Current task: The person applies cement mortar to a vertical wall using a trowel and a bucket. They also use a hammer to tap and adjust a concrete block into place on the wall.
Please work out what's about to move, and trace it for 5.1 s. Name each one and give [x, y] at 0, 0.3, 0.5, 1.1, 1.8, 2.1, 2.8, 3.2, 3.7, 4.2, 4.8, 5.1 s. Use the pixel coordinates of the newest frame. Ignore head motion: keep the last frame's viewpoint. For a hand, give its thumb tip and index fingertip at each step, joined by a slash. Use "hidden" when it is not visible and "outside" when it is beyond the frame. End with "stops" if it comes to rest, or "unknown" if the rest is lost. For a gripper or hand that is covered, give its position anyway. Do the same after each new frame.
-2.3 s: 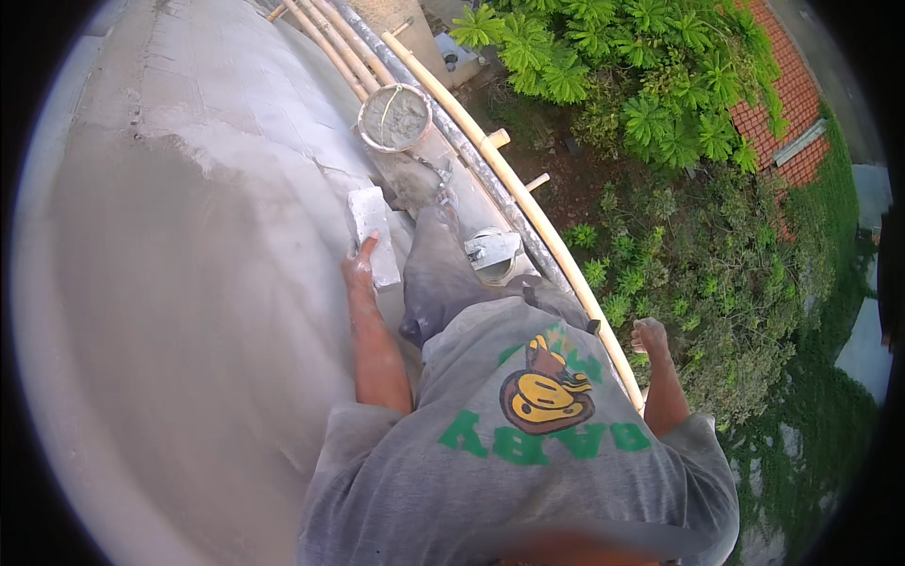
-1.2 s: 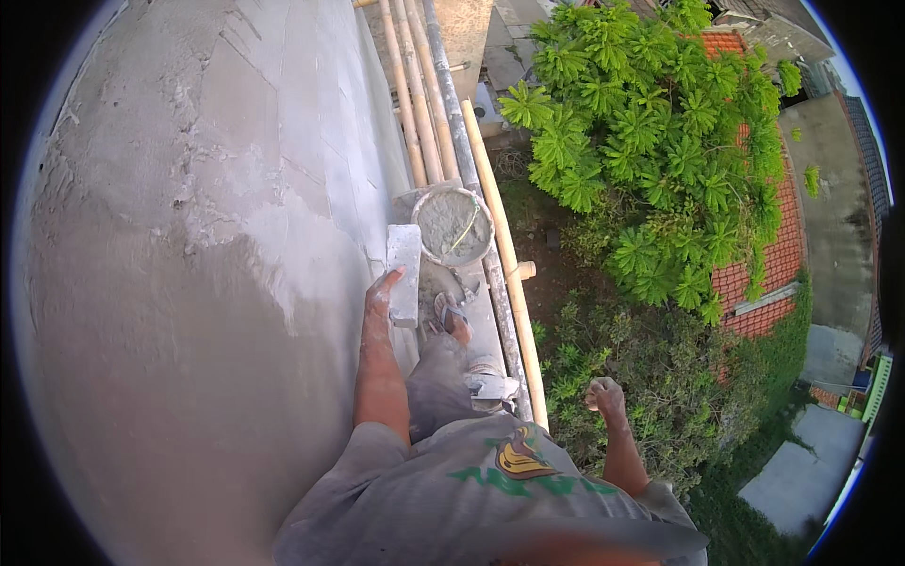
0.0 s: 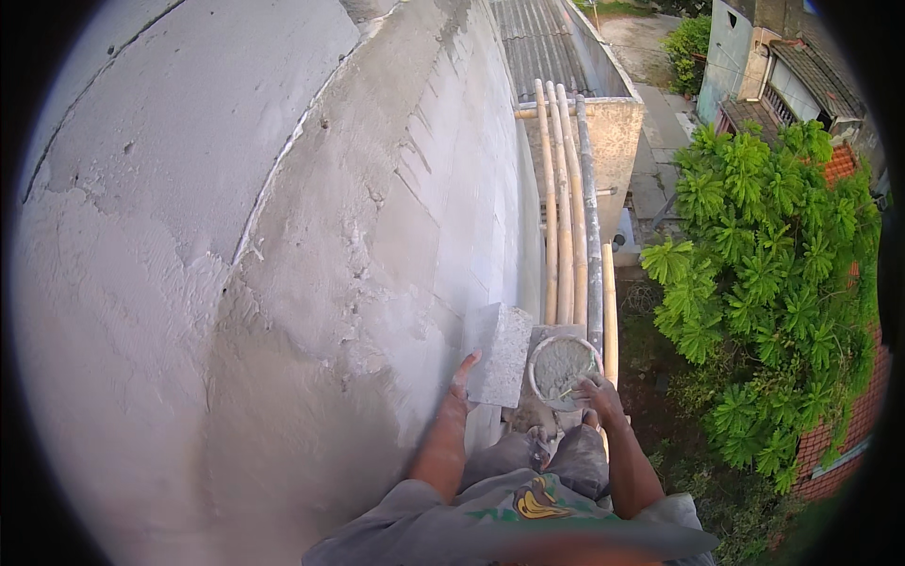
light grey concrete block: [499, 355] [518, 361] [533, 369] [547, 344] [544, 349] [510, 385] [513, 444] [520, 455] [527, 454] [525, 451] [516, 453] [520, 460]
mortar trowel: hidden hidden hidden hidden hidden hidden [539, 337] [539, 337] [537, 351] [564, 312] [578, 385] [579, 387]
left hand: [475, 352]/[491, 350] [485, 356]/[510, 351] [497, 365]/[523, 359] [532, 340]/[527, 341] [530, 340]/[513, 336] [504, 373]/[508, 375] [499, 435]/[515, 439] [502, 450]/[518, 451] [510, 451]/[525, 455] [509, 444]/[526, 444] [498, 445]/[514, 449] [501, 454]/[516, 457]
right hand: [581, 380]/[579, 379] [562, 336]/[539, 335] [575, 336]/[546, 330] [571, 317]/[558, 308] [552, 318]/[544, 314] [521, 353]/[531, 353] [569, 386]/[573, 387] [544, 343]/[545, 335] [541, 351]/[541, 347] [593, 332]/[603, 323] [582, 404]/[593, 408] [570, 454]/[568, 447]

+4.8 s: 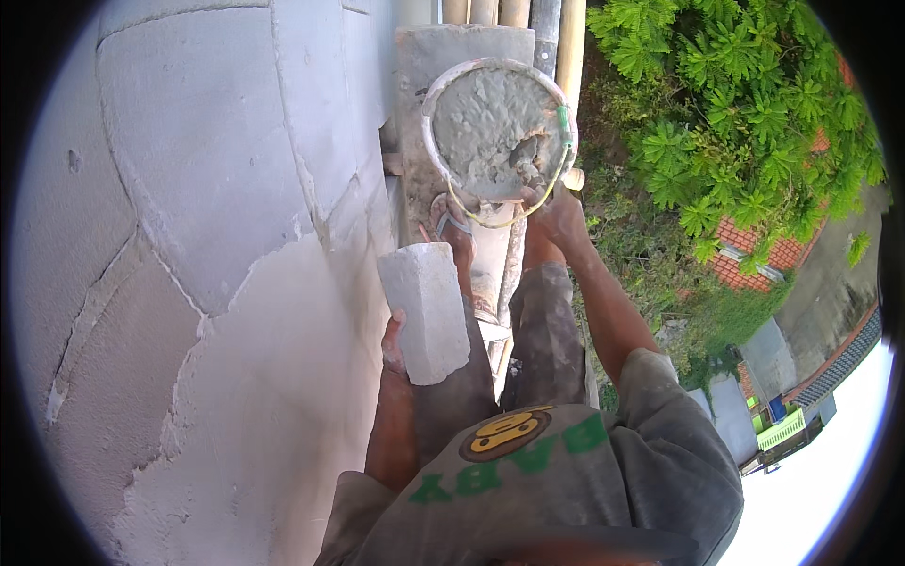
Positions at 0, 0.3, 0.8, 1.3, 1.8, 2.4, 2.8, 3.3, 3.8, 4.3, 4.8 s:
light grey concrete block: [426, 311] [434, 310] [420, 299] [422, 294] [382, 330] [369, 470] outside hidden [680, 435] [473, 312] [422, 290]
claw hammer: hidden hidden hidden [496, 242] [537, 297] [646, 378] [532, 474] [662, 436] [746, 381] [631, 268] [560, 241]
left hand: [393, 311]/[419, 290] [401, 313]/[425, 295] [383, 298]/[402, 281] [382, 301]/[408, 269] [355, 381]/[380, 274] [326, 564]/[284, 338] outside unknown
right hand: [530, 191]/[546, 191] [502, 237]/[497, 223] [504, 212]/[501, 204] [486, 287]/[487, 284] [480, 294]/[490, 290] [673, 366]/[643, 276] [662, 424]/[545, 358] [762, 455]/[754, 401] [729, 419]/[738, 375] [617, 314]/[602, 274] [558, 280]/[535, 243]

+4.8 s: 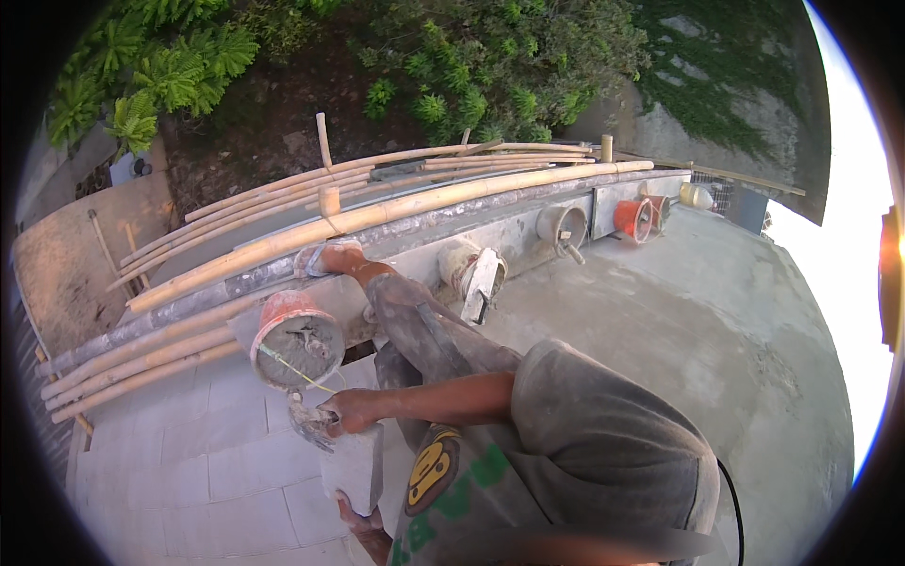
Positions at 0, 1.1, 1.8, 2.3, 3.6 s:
light grey concrete block: [352, 467] [355, 441] [337, 464] [332, 488] outside
claw hammer: [317, 420] [333, 384] [290, 426] [279, 467] outside
left hand: [350, 497]/[339, 476] [345, 470]/[336, 455] [319, 486]/[320, 467] [318, 515]/[310, 482] [329, 560]/[316, 539]
right hand: [330, 436]/[324, 423] [342, 405]/[340, 387] [309, 445]/[294, 415] [302, 496]/[279, 449] outside

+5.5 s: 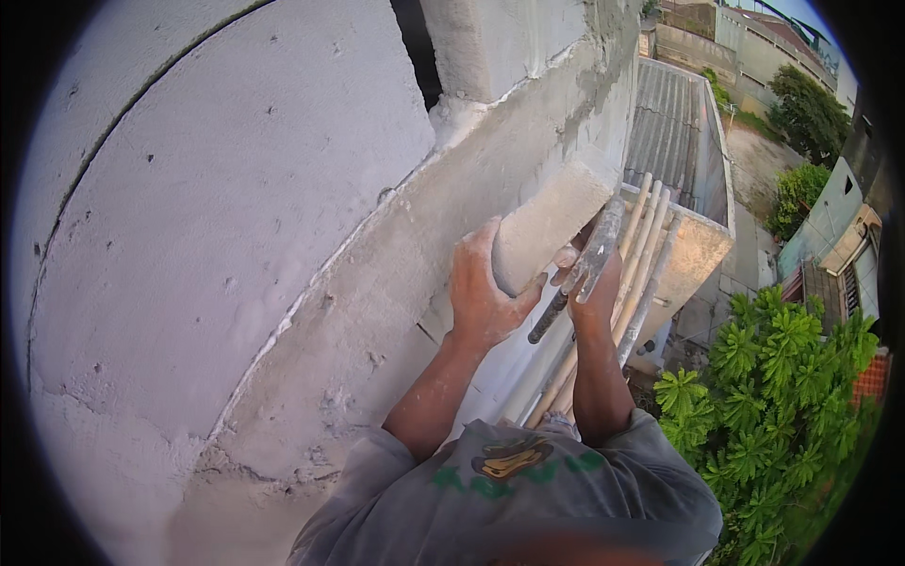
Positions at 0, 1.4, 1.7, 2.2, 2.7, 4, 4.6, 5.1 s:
light grey concrete block: [549, 226] [457, 28] [446, 25] [452, 44] [508, 48] [441, 30] [439, 39] [450, 35]
claw hammer: [584, 266] [506, 36] [480, 13] [473, 13] [581, 64] [477, 27] [473, 36] [485, 32]
left hand: [537, 279]/[490, 221] [346, 99]/[271, 71] outside outside outside [436, 71]/[368, 41] [418, 110]/[361, 84] [512, 216]/[459, 175]
right hand: [554, 242]/[574, 213] [440, 18]/[478, 10] [424, 22]/[463, 11] [430, 17]/[473, 7] outside [420, 34]/[482, 24] [425, 41]/[479, 39] [428, 41]/[490, 37]

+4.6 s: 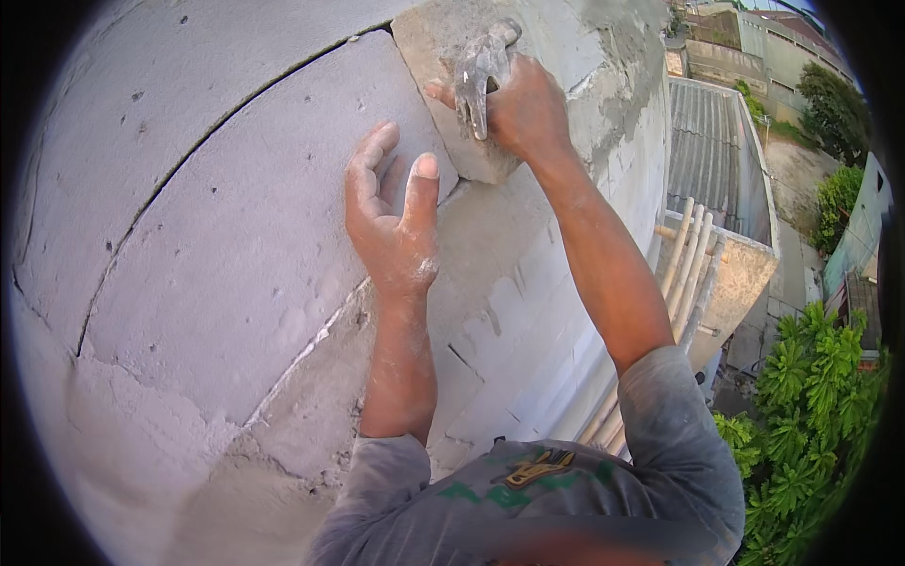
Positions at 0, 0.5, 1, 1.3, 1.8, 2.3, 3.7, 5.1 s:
light grey concrete block: [455, 88] [464, 83] [581, 250] [541, 353] [524, 392] [535, 392] [535, 391] hidden
claw hammer: [485, 82] [495, 78] [640, 265] [587, 358] [627, 383] [608, 216] [523, 161] [531, 164]
left hand: [431, 156]/[385, 134] [526, 248]/[481, 213] [539, 327]/[493, 253] [532, 365]/[538, 319] [528, 411]/[513, 356] [538, 419]/[519, 362] [535, 420]/[514, 363] unknown
right hand: [442, 91]/[492, 84] [443, 91]/[501, 81] [583, 264]/[606, 211] [565, 342]/[577, 309] [606, 392]/[600, 404] [607, 251]/[587, 268] [546, 189]/[554, 229] [550, 190]/[555, 224]

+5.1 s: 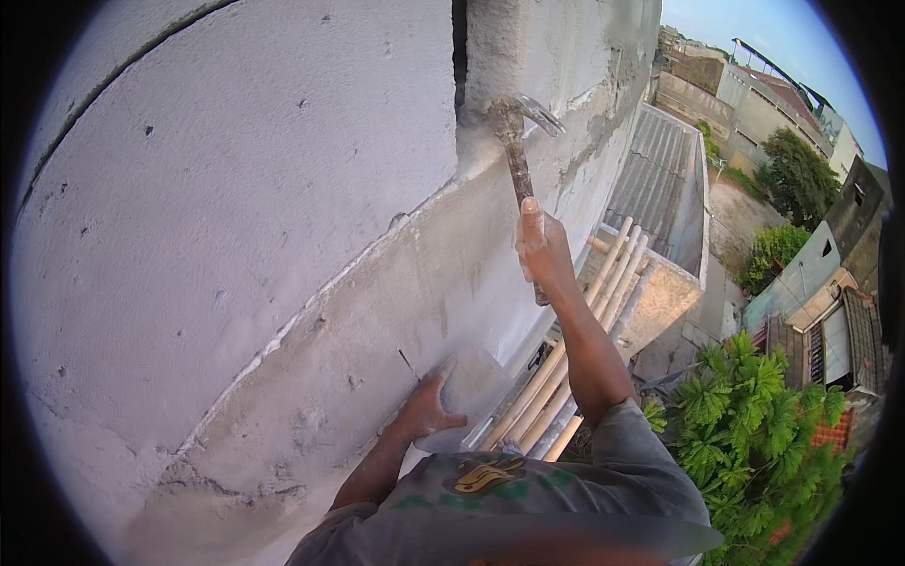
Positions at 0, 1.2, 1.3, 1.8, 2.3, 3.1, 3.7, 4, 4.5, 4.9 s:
light grey concrete block: hidden [470, 394] [472, 393] [474, 391] [470, 392] [472, 390] [470, 393] [471, 381] [479, 332] [500, 296]
claw hammer: [518, 167] [593, 147] [523, 150] [531, 168] [538, 173] [527, 166] [521, 159] [626, 289] [583, 341] [566, 314]
right hand: [535, 201]/[525, 233] [560, 192]/[542, 222] [535, 187]/[536, 221] [549, 205]/[551, 236] [551, 203]/[545, 245] [544, 196]/[540, 225] [535, 196]/[534, 235] [576, 288]/[574, 302] [541, 362]/[540, 333] [528, 373]/[531, 311]

